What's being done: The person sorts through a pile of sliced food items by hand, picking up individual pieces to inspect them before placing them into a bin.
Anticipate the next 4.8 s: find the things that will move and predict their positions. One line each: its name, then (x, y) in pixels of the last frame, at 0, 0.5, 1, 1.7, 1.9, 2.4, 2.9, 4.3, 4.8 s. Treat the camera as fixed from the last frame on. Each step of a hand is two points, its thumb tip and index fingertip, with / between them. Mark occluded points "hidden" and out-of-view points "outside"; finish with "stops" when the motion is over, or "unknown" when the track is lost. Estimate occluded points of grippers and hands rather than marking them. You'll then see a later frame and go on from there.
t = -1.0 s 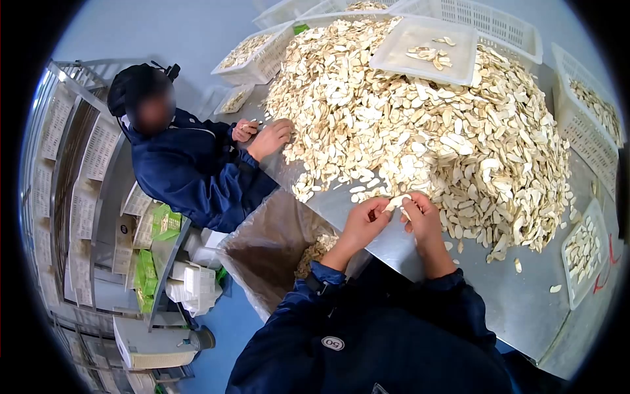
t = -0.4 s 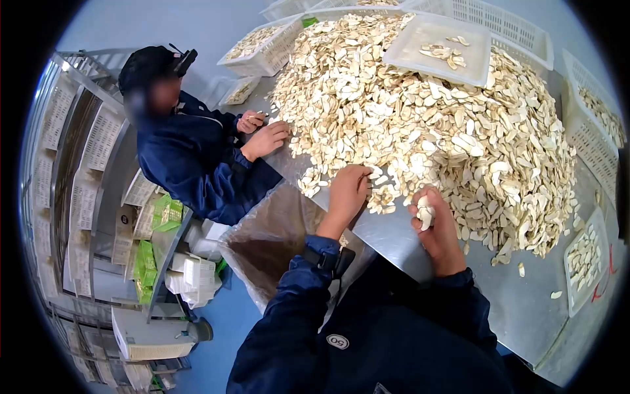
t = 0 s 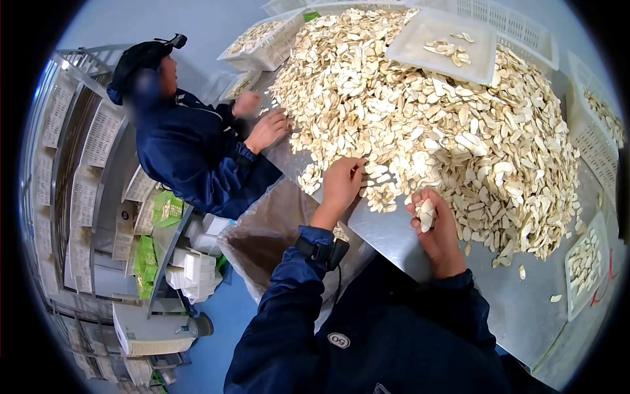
small cluster of pale dried slices: hidden hidden hidden (376, 233) (376, 233) (378, 230) (372, 211) hidden hidden
left hand: (363, 171)/(365, 165) (365, 194)/(367, 185) (364, 200)/(364, 187) (355, 190)/(357, 183) (363, 215)/(365, 209) (381, 236)/(380, 221) (369, 216)/(370, 206) (367, 194)/(367, 190) (380, 199)/(380, 186)

